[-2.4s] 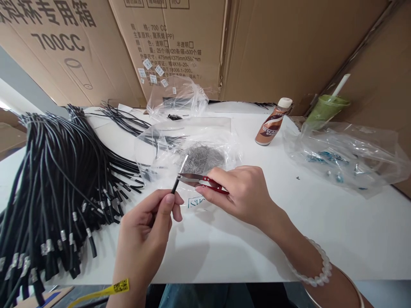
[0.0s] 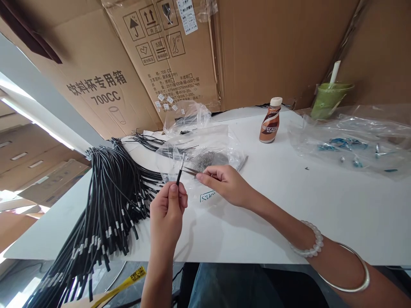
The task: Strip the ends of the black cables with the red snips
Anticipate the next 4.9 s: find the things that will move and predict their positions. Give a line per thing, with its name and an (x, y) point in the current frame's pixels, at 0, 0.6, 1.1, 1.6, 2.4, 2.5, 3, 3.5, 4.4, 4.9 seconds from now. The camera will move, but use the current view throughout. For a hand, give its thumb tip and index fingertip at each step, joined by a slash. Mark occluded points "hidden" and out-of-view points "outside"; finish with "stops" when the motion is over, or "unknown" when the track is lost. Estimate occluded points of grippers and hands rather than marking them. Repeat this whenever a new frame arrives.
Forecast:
black cable with yellow tag: (179, 177) (179, 178) (179, 179) (180, 178) (183, 180) (184, 181) (195, 187) (195, 193) (189, 202) (190, 203)
red snips: (198, 174) (198, 174) (202, 173) (199, 174) (201, 176) (203, 174) (210, 169) (209, 165) (203, 180) (202, 174)
left hand: (179, 182)/(185, 197) (180, 181)/(186, 198) (180, 182)/(185, 199) (181, 181)/(186, 198) (182, 185)/(186, 202) (183, 185)/(187, 202) (194, 191)/(198, 211) (197, 199)/(189, 221) (189, 199)/(197, 218) (189, 202)/(196, 221)
right hand: (195, 176)/(213, 187) (196, 175)/(213, 187) (196, 176)/(217, 185) (196, 175)/(214, 187) (197, 178)/(220, 184) (199, 175)/(222, 182) (195, 181)/(199, 178) (196, 183)/(202, 181) (189, 199)/(196, 193) (190, 193)/(201, 192)

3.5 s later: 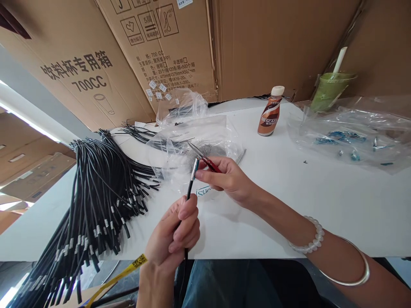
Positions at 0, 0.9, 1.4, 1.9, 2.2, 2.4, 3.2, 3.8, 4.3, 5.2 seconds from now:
black cable with yellow tag: (189, 190) (183, 200) (185, 202) (181, 219) (179, 236) (176, 247) outside outside outside outside
red snips: (205, 159) (199, 176) (198, 169) (194, 181) (182, 198) (183, 207) (199, 292) (188, 273) (187, 272) (179, 271)
left hand: (192, 197)/(183, 220) (184, 197)/(192, 217) (184, 200)/(191, 220) (176, 223)/(180, 249) (171, 242)/(183, 264) (168, 250)/(183, 274) outside outside outside outside
right hand: (191, 179)/(198, 176) (183, 197)/(191, 190) (184, 190)/(197, 189) (174, 199)/(185, 201) (156, 231)/(174, 219) (152, 233)/(177, 234) (166, 297)/outside outside/(177, 306) outside outside

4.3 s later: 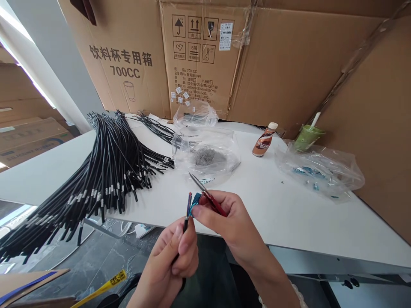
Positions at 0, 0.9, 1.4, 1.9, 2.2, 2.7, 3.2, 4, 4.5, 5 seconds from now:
black cable with yellow tag: (186, 225) (181, 225) (194, 220) (205, 216) (212, 213) (200, 225) (200, 222) (189, 221) (192, 220) (199, 156)
red snips: (208, 196) (206, 192) (225, 193) (203, 221) (205, 198) (222, 179) (222, 204) (216, 203) (217, 207) (217, 159)
right hand: (188, 211)/(201, 220) (188, 220)/(194, 212) (197, 196)/(205, 194) (200, 210)/(194, 214) (224, 201)/(226, 208) (229, 180)/(219, 191) (224, 214)/(216, 212) (219, 208)/(211, 215) (216, 214)/(211, 220) (213, 155)/(216, 170)

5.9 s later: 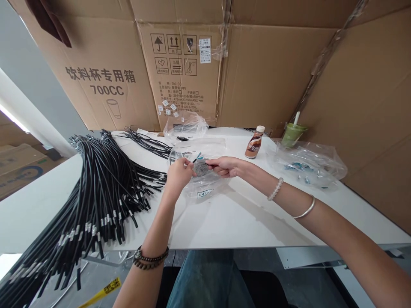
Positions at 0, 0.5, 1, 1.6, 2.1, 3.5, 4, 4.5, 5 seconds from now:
black cable with yellow tag: (194, 161) (182, 194) (190, 219) (184, 221) (187, 224) (184, 217) (188, 221) (188, 225) (182, 231)
red snips: (211, 164) (232, 187) (206, 234) (209, 229) (215, 224) (218, 157) (205, 240) (219, 235) (216, 233)
blue foil scrap: hidden hidden hidden (187, 198) (206, 204) (201, 172) stops
left hand: (197, 162)/(194, 165) (185, 199)/(188, 199) (195, 225)/(196, 230) (189, 224)/(184, 226) (186, 226)/(189, 232) (187, 222)/(188, 229) (189, 230)/(187, 236) (188, 234)/(186, 242) (188, 230)/(183, 243)
right hand: (204, 161)/(209, 168) (221, 191)/(228, 198) (206, 220)/(201, 216) (199, 232)/(202, 245) (201, 216)/(204, 203) (208, 163)/(217, 147) (204, 217)/(197, 212) (211, 223)/(216, 219) (207, 239)/(216, 254)

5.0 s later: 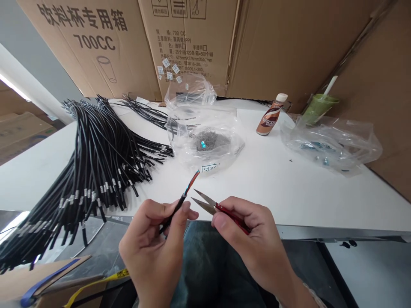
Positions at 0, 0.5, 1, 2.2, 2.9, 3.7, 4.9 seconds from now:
black cable with yellow tag: (179, 204) (177, 204) (179, 203) (178, 208) (180, 204) (186, 205) (170, 194)
red snips: (220, 210) (214, 208) (214, 207) (215, 213) (201, 189) (193, 192) (220, 135)
left hand: (186, 204)/(179, 218) (184, 203)/(172, 219) (186, 204)/(174, 220) (185, 208)/(171, 223) (186, 205)/(176, 221) (192, 202)/(189, 217) (166, 189)/(172, 225)
right hand: (208, 216)/(219, 233) (203, 215)/(213, 234) (206, 214)/(218, 236) (203, 218)/(203, 241) (185, 207)/(189, 202) (195, 206)/(193, 197) (212, 134)/(223, 145)

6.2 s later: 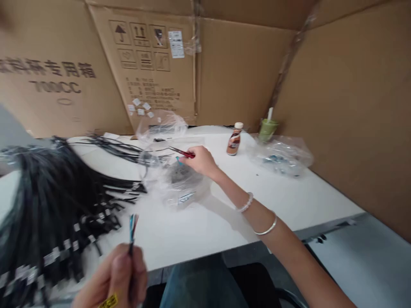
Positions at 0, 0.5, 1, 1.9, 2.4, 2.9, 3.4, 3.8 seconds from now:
black cable with yellow tag: hidden hidden (162, 234) (168, 241) (165, 241) (170, 169) (172, 169) (175, 169)
red snips: (185, 153) (241, 136) (283, 144) (200, 235) (196, 232) (191, 162) stops
blue foil scrap: (178, 160) (233, 138) (277, 158) hidden hidden hidden hidden hidden
right hand: (178, 161)/(185, 163) (232, 136)/(234, 139) (274, 144)/(274, 150) (196, 245)/(207, 244) (194, 241)/(204, 245) (183, 165)/(193, 171) (185, 165)/(194, 170) (183, 166)/(190, 171)

